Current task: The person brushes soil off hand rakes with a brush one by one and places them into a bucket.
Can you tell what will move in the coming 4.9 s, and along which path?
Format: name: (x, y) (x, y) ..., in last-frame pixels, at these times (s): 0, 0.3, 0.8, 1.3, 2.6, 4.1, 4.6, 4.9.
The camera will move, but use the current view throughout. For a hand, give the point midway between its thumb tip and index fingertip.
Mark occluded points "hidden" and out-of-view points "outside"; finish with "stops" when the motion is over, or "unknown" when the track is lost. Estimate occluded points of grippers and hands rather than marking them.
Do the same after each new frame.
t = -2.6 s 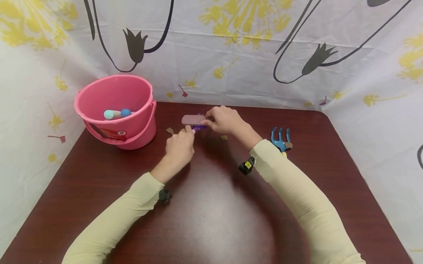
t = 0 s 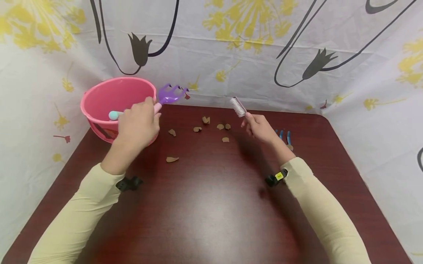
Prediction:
pink brush with white bristles: (245, 113) (248, 112) (257, 112) (258, 112) (265, 113) (333, 129) stops
purple hand rake with pink handle: (159, 105) (139, 99) (109, 94) (112, 98) hidden (125, 112) stops
left hand: (159, 114) (139, 107) (109, 100) (113, 104) (132, 115) (288, 162) (293, 165) (291, 162)
right hand: (248, 120) (252, 120) (260, 120) (260, 121) (267, 122) (334, 138) stops

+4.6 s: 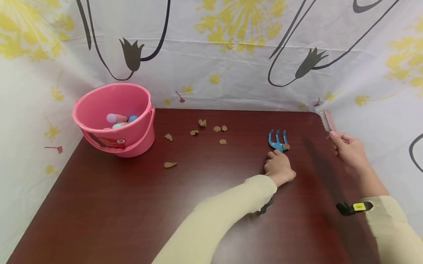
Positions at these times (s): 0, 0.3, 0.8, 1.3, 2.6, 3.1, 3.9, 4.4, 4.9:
pink brush with white bristles: (330, 128) (327, 128) (322, 130) (309, 128) (216, 124) (212, 127) (220, 124) (214, 127) (223, 123)
blue hand rake with yellow handle: (281, 150) (281, 150) (269, 143) (232, 131) (196, 136) (202, 136) (204, 135) stops
left hand: (290, 164) (288, 161) (277, 148) (241, 138) (206, 139) (212, 139) (214, 138) stops
right hand: (334, 137) (330, 137) (325, 140) (311, 136) (224, 128) (222, 133) (228, 129) (221, 133) (230, 128)

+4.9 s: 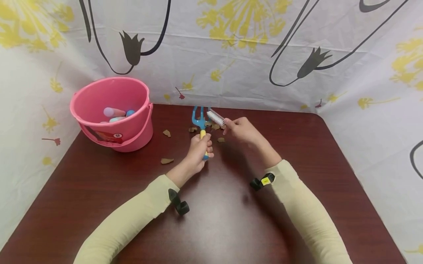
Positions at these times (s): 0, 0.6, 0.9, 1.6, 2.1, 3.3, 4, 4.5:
pink brush with white bristles: (222, 121) (209, 127) (222, 118) (213, 125) (213, 125) (223, 120) (243, 121) (253, 122)
blue hand rake with yellow handle: (203, 132) (206, 133) (204, 131) (203, 133) (202, 133) (198, 132) (179, 118) (157, 108)
left hand: (213, 135) (216, 136) (215, 135) (212, 136) (212, 136) (209, 136) (189, 122) (168, 112)
right hand: (229, 127) (218, 132) (229, 124) (221, 132) (221, 132) (230, 126) (246, 129) (257, 131)

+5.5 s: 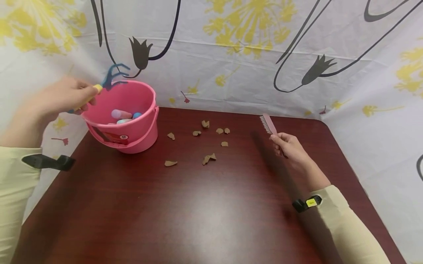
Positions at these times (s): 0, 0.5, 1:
blue hand rake with yellow handle: (98, 88) (117, 104) hidden
left hand: (102, 97) (118, 111) unknown

